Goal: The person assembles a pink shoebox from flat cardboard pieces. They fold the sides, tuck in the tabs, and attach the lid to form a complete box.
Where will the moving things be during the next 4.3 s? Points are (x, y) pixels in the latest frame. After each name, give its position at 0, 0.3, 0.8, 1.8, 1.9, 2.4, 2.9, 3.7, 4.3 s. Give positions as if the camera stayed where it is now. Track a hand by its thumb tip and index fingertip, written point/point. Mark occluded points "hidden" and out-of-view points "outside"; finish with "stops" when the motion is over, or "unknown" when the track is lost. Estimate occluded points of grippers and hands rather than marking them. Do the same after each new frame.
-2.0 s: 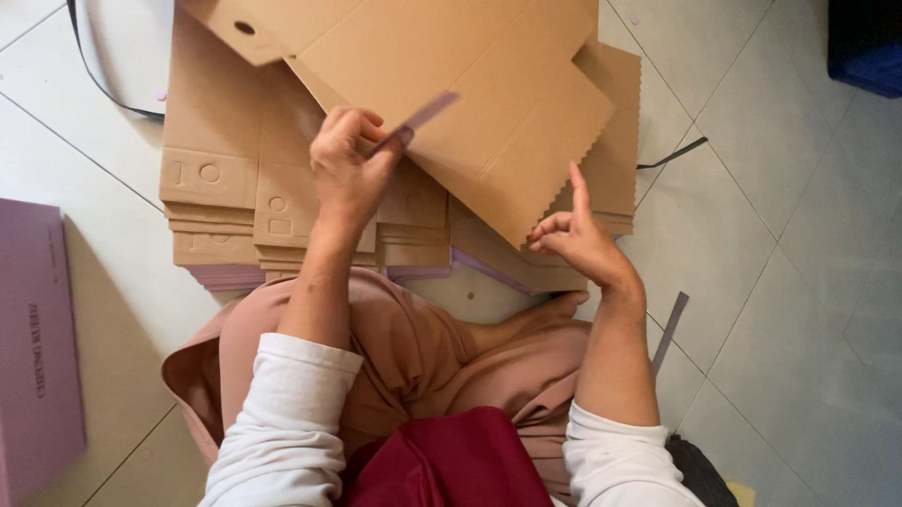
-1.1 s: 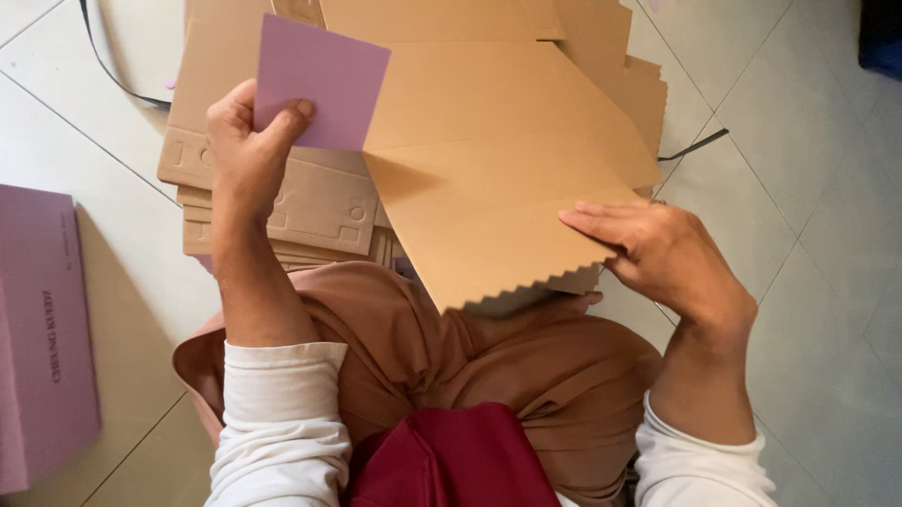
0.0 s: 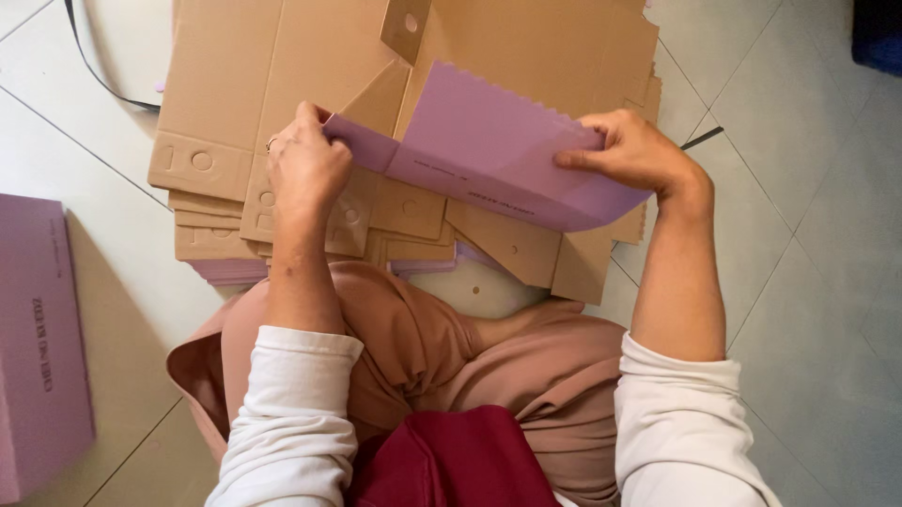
pink and brown cardboard shoebox blank: (521, 92) (509, 91) (514, 90) (519, 95) (522, 93) (528, 90) (559, 91) (545, 85) (586, 98)
left hand: (331, 135)/(325, 117) (352, 144)/(321, 104) (367, 128)/(343, 110) (482, 223)/(478, 207) (485, 226)/(483, 213) (498, 218)/(504, 187) (353, 82)/(281, 56) (404, 98)/(383, 29) (513, 208)/(528, 170)
right hand: (556, 161)/(559, 147) (538, 117)/(558, 79) (573, 157)/(575, 133) (642, 188)/(637, 167) (631, 182)/(652, 142) (536, 213)/(560, 163) (727, 228)/(683, 209) (533, 205)/(509, 184) (520, 189)/(524, 157)

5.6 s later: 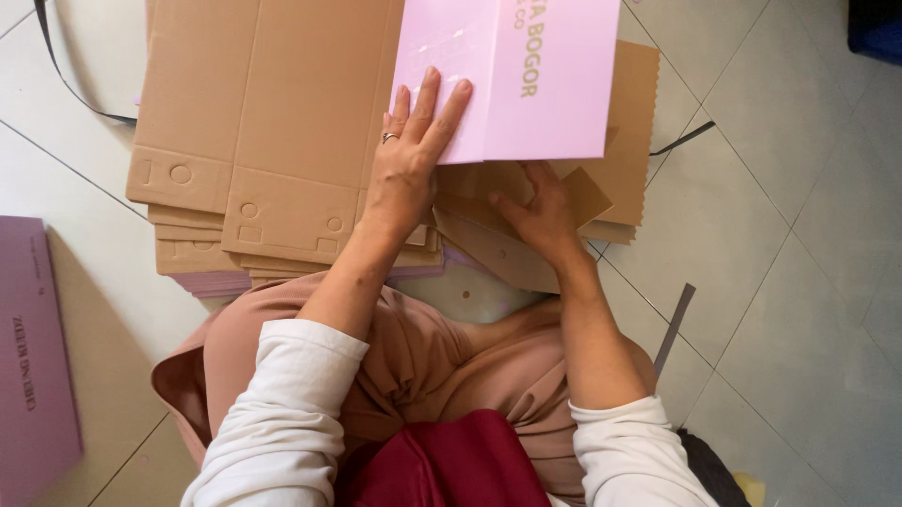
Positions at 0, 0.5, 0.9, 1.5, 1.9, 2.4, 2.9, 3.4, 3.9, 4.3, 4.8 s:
pink and brown cardboard shoebox blank: (514, 92) (526, 87) (551, 87) (561, 127) (551, 139) (489, 174) (489, 168) (480, 141) (480, 121) (476, 101) (486, 96)
left hand: (422, 142)/(466, 85) (432, 167)/(491, 109) (461, 165)/(422, 67) (412, 125)/(333, 13) (346, 84)/(361, 94) (479, 189)/(459, 211) (486, 180)/(452, 198) (438, 111)/(429, 146) (145, 165)/(183, 169) (429, 114)/(309, 17) (429, 123)/(419, 114)
right hand: (493, 198)/(514, 150) (615, 178)/(567, 140) (653, 166)/(638, 130) (760, 167)/(719, 161) (787, 174)/(738, 194) (747, 157)/(695, 199) (736, 171)/(701, 162) (653, 151)/(686, 127) (670, 146)/(696, 136) (637, 162)/(652, 146) (622, 159)/(635, 137)

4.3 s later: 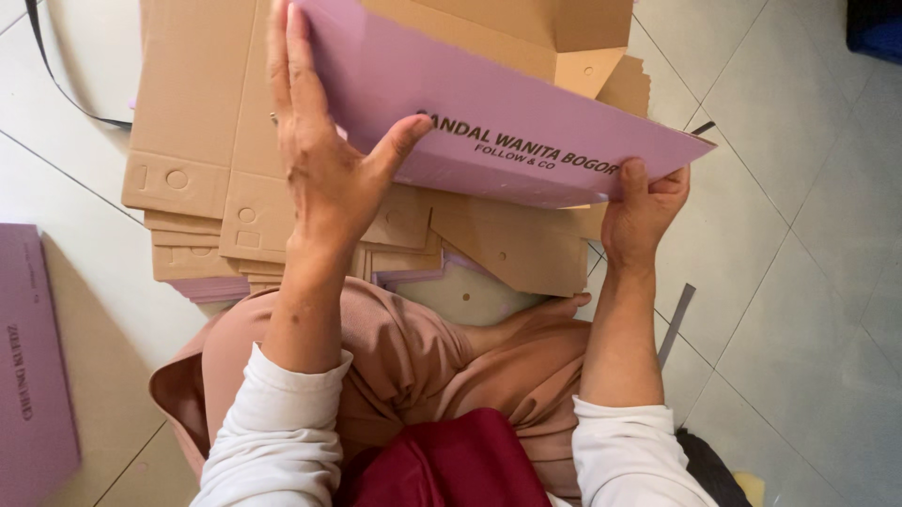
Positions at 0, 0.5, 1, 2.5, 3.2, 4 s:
pink and brown cardboard shoebox blank: (472, 106) (482, 100) (502, 92) (542, 134) (512, 128) (517, 104)
left hand: (425, 118)/(304, 25) (425, 128)/(415, 119) (382, 139)/(305, 92) (369, 113)/(332, 74) (413, 151)/(358, 82) (428, 200)/(471, 138)
right hand: (634, 163)/(649, 147) (619, 161)/(632, 138) (678, 142)/(730, 121) (688, 233)/(728, 243) (542, 227)/(569, 240) (588, 211)/(621, 223)

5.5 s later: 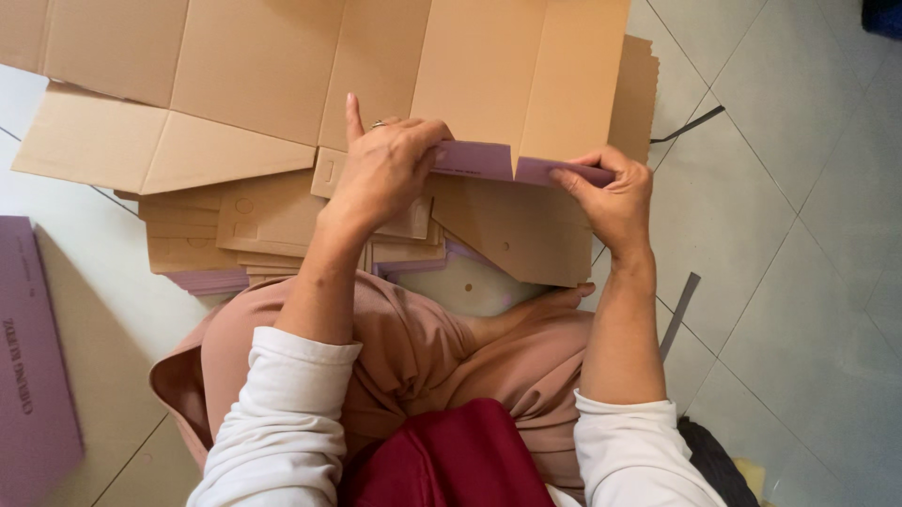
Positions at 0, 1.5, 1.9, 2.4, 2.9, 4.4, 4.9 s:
pink and brown cardboard shoebox blank: (352, 77) (331, 79) (318, 89) (307, 89) (299, 98) (304, 119) (304, 121)
left hand: (432, 151)/(441, 148) (470, 199)/(478, 192) (486, 208)/(488, 193) (481, 180)/(476, 183) (472, 192)/(476, 188) (483, 190)/(486, 194) (484, 190)/(490, 196)
right hand: (553, 170)/(563, 168) (539, 175)/(547, 154) (508, 170)/(530, 124) (509, 179)/(495, 197) (490, 193)/(464, 197) (498, 200)/(482, 205) (496, 202)/(481, 208)

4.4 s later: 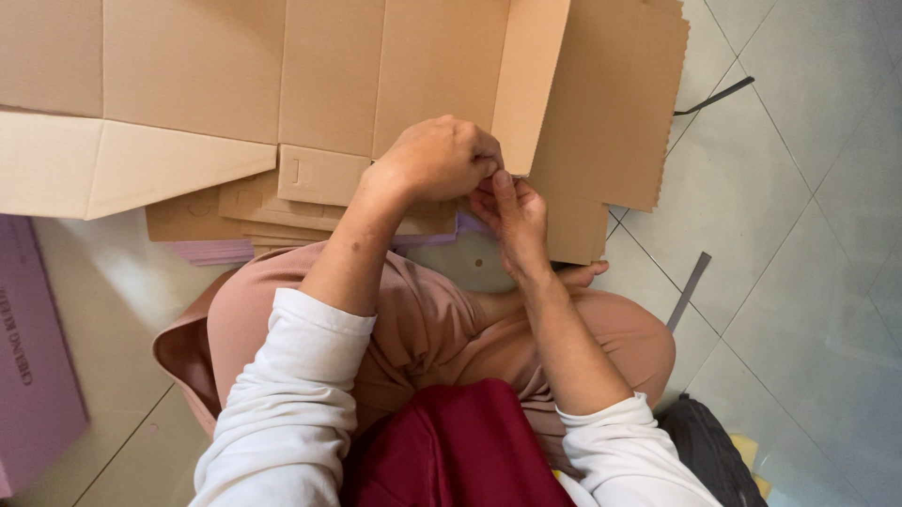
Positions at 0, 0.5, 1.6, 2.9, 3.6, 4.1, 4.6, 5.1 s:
pink and brown cardboard shoebox blank: (303, 82) (302, 84) (302, 72) (298, 73) (299, 83) (296, 91) (290, 100) (293, 102)
left hand: (489, 162)/(491, 167) (489, 163)/(495, 169) (498, 167)/(493, 162) (488, 144)/(474, 147) (487, 153)/(478, 164) (479, 159)/(472, 164) (478, 153)/(468, 159) (471, 161)/(471, 163)
right hand: (503, 173)/(486, 178) (501, 175)/(485, 180) (533, 166)/(489, 178) (494, 196)/(491, 199) (487, 204)/(485, 201) (491, 202)/(488, 202) (488, 196)/(487, 198) (483, 197)/(483, 201)

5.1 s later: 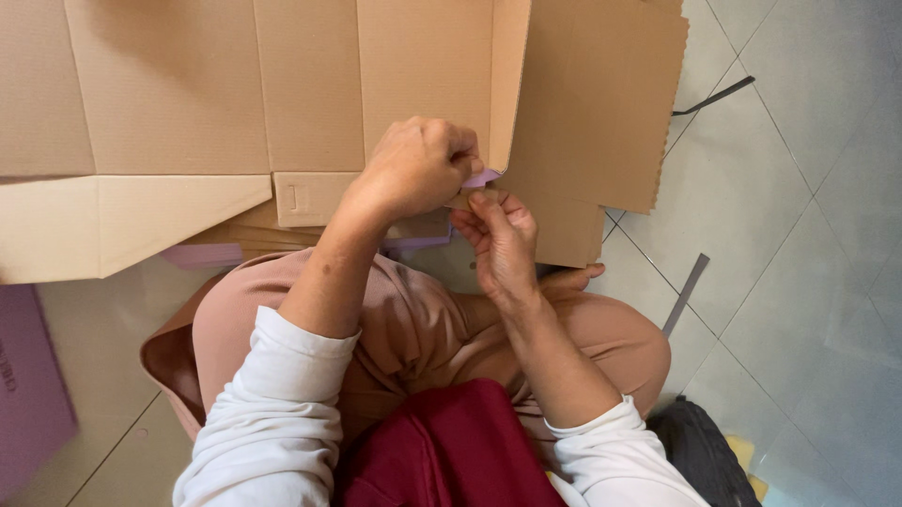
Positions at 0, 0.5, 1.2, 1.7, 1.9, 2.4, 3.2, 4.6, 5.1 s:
pink and brown cardboard shoebox blank: (289, 99) (296, 101) (313, 102) (331, 100) (319, 90) (308, 80) (306, 70) (383, 37) (393, 15)
left hand: (469, 159)/(469, 161) (481, 193)/(492, 171) (505, 190)/(514, 187) (510, 185)/(525, 176) (498, 180)/(510, 179) (483, 168)/(495, 167) (475, 141)/(473, 151) (365, 108)/(378, 85) (398, 78)/(385, 45)
right hand: (481, 195)/(481, 199) (492, 186)/(492, 191) (536, 161)/(538, 161) (537, 185)/(542, 185) (526, 178)/(511, 180) (511, 161)/(514, 151) (494, 155)/(500, 149) (541, 126)/(541, 118) (541, 128)/(542, 122)

